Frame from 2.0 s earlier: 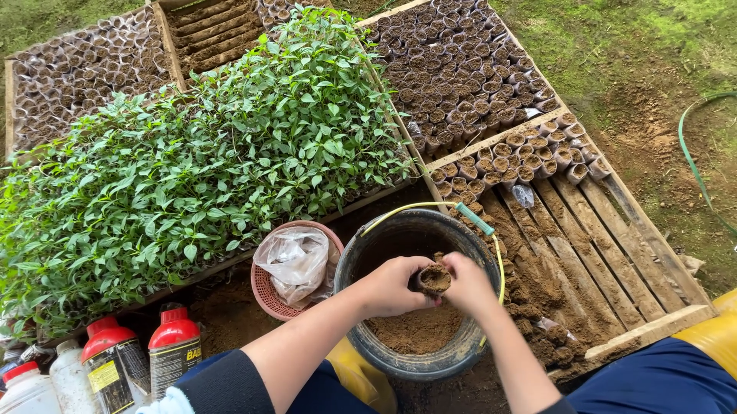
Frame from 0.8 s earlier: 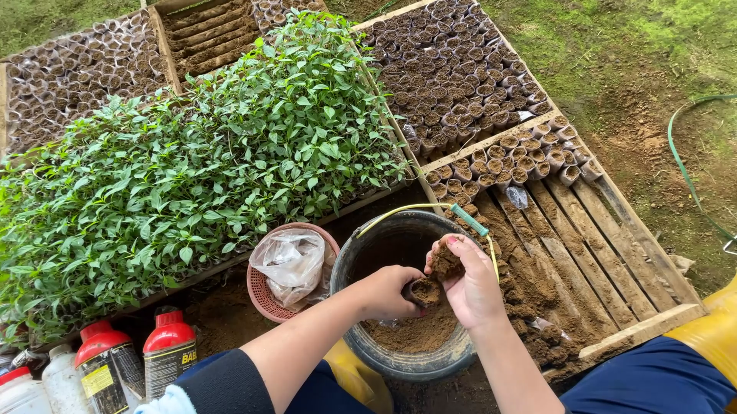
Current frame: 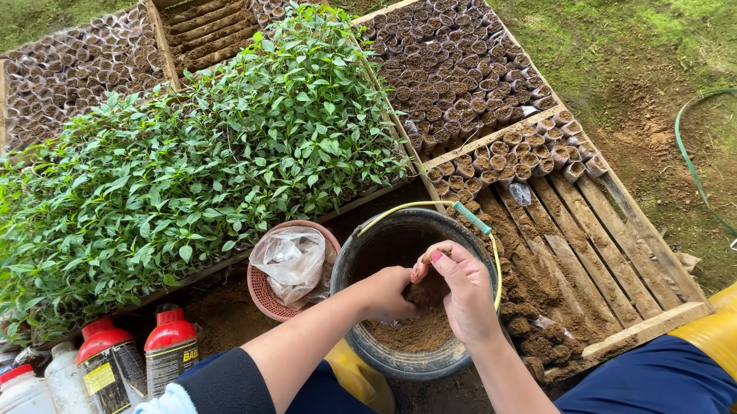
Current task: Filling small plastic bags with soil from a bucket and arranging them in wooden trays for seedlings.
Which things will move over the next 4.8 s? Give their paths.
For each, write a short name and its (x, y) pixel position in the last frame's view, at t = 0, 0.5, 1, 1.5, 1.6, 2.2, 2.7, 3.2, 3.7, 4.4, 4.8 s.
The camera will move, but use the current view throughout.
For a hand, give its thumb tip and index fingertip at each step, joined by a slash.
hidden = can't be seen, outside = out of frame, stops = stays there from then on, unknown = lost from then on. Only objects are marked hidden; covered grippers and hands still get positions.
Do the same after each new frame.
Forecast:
small soil-filled plastic bag: (421, 293) (421, 291) (417, 285) (415, 285) (415, 285) (435, 294) (573, 322) (529, 317) (525, 315) (550, 318) (550, 318)
left hand: (419, 317)/(420, 300) (419, 315)/(426, 291) (410, 301)/(419, 276) (417, 307)/(424, 285) (415, 308)/(422, 286) (415, 311)/(430, 296) (438, 361)/(470, 325) (422, 377)/(444, 329) (415, 364)/(433, 316) (410, 376)/(429, 323) (392, 371)/(396, 340)
right hand: (436, 257)/(427, 260) (433, 280)/(422, 267) (414, 295)/(409, 260) (424, 305)/(408, 266) (426, 307)/(409, 268) (443, 306)/(436, 285) (578, 329)/(575, 313) (537, 314)/(531, 302) (534, 314)/(525, 301) (540, 285)/(528, 268) (455, 321)/(444, 307)

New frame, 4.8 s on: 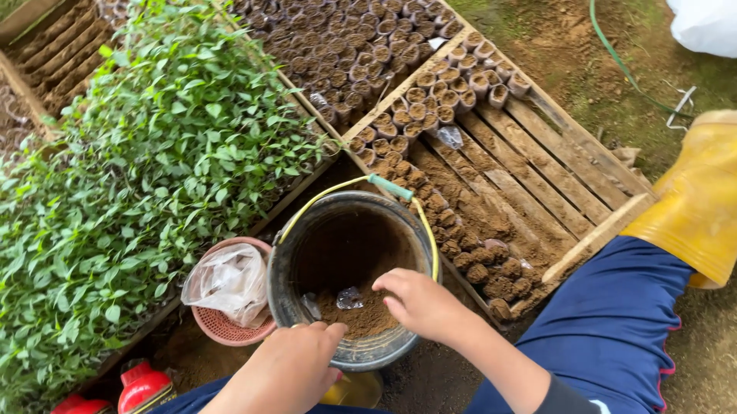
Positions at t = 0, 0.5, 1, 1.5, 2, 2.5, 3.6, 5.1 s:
small clear plastic bag: (349, 299) (356, 305) (364, 312) (362, 309) (364, 308) (369, 300) (370, 290) (367, 292)
left hand: (333, 374)/(332, 341) (334, 358)/(334, 332) (333, 343)/(334, 319) (334, 310)/(347, 297) (334, 309)/(355, 283) (355, 322)/(350, 281) (335, 299)/(350, 293) (343, 302)/(349, 297)
right hand: (391, 300)/(379, 289) (377, 317)/(359, 312) (372, 324)/(362, 313) (366, 322)/(356, 299) (366, 318)/(366, 312) (370, 310)/(367, 310) (369, 343)/(359, 310) (371, 234)/(363, 253)

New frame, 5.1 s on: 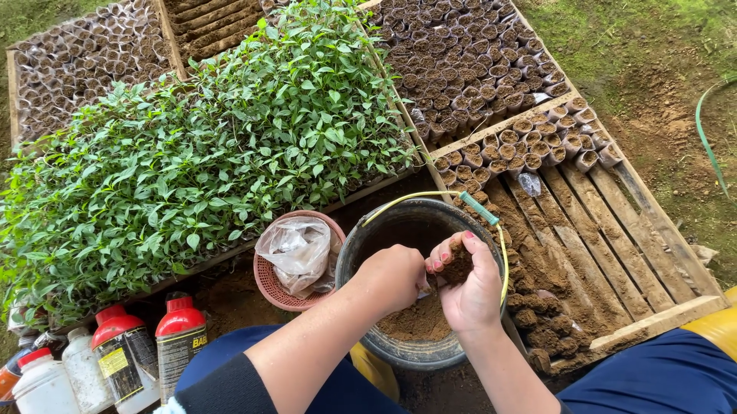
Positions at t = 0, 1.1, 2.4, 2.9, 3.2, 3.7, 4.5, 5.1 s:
small clear plastic bag: (424, 290) (422, 295) (433, 279) (429, 272) (425, 277) (429, 276) stops
left hand: (412, 288)/(417, 286) (408, 293)/(408, 299) (424, 273)/(434, 276) (419, 275)/(423, 272) (416, 272)/(422, 272) (412, 278)/(420, 276) (419, 286)/(431, 269) (405, 290)/(439, 243)
right hand: (469, 233)/(457, 247) (459, 240)/(449, 251) (437, 273)/(440, 267) (428, 280)/(435, 275) (426, 283)/(428, 275) (459, 244)/(458, 242) (440, 258)/(432, 245) (433, 278)/(438, 255)

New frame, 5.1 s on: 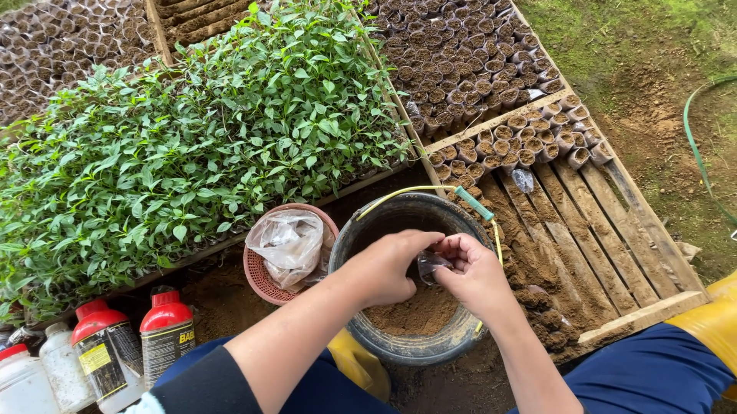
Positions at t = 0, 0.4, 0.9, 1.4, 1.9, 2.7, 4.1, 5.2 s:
small clear plastic bag: (432, 268) (425, 268) (429, 264) (424, 267) (406, 269) (411, 275) (416, 282) (419, 285)
left hand: (406, 284)/(441, 237) (426, 282)/(437, 240) (421, 278)/(426, 254) (416, 291)/(427, 267) (402, 286)/(407, 263) (405, 287)/(407, 266) (413, 302)/(407, 288) (413, 298)/(404, 292)
right hand: (432, 272)/(437, 249) (433, 273)/(438, 248) (446, 249)/(439, 232) (405, 327)/(400, 325) (419, 267)/(425, 252) (420, 261)/(425, 251) (442, 231)/(433, 241) (428, 275)/(433, 261)

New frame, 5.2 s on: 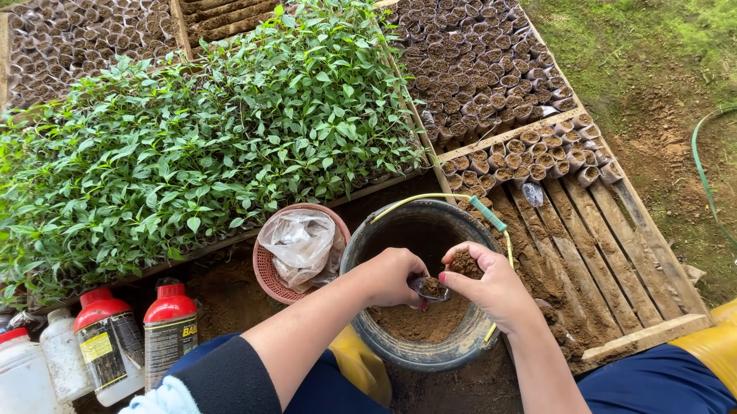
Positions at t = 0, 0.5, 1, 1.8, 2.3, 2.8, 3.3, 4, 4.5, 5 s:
small clear plastic bag: (431, 289) (431, 289) (428, 293) (427, 297) (428, 299) (428, 302) (426, 306) (424, 306) (423, 309) (428, 319)
left hand: (423, 301)/(415, 294) (418, 302)/(419, 295) (421, 304)/(423, 296) (420, 307)/(419, 300) (420, 308)/(418, 301) (421, 311)/(416, 302) (422, 316)/(419, 305) (420, 316)/(417, 305) (420, 317)/(416, 305) (423, 318)/(423, 314)

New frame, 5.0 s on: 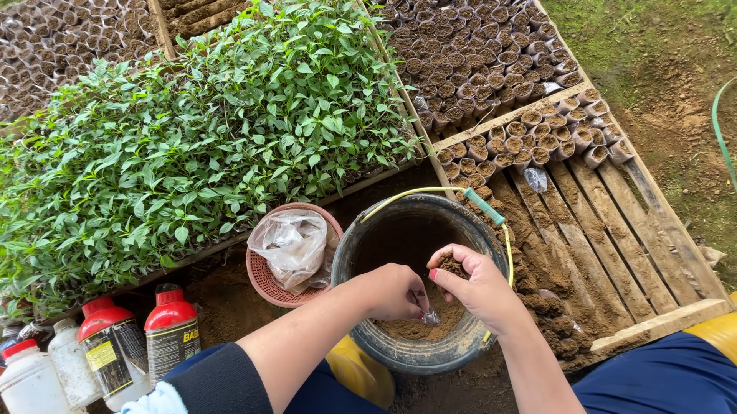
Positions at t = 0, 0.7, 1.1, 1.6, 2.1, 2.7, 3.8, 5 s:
small clear plastic bag: (428, 314) (428, 314) (411, 316) (413, 305) (411, 294) (403, 281) (397, 276) (399, 299)
left hand: (420, 317)/(420, 312) (385, 287)/(394, 285) (370, 297)/(394, 294) (382, 317)/(393, 306) (404, 298)/(402, 269) (385, 280)/(396, 286) (383, 271)/(377, 284) (387, 290)/(387, 296)
right hand: (432, 274)/(431, 270) (436, 288)/(430, 280) (420, 326)/(412, 318) (418, 316)/(402, 285) (419, 301)/(414, 269) (432, 276)/(435, 257) (405, 275)/(406, 263) (411, 300)/(402, 296)

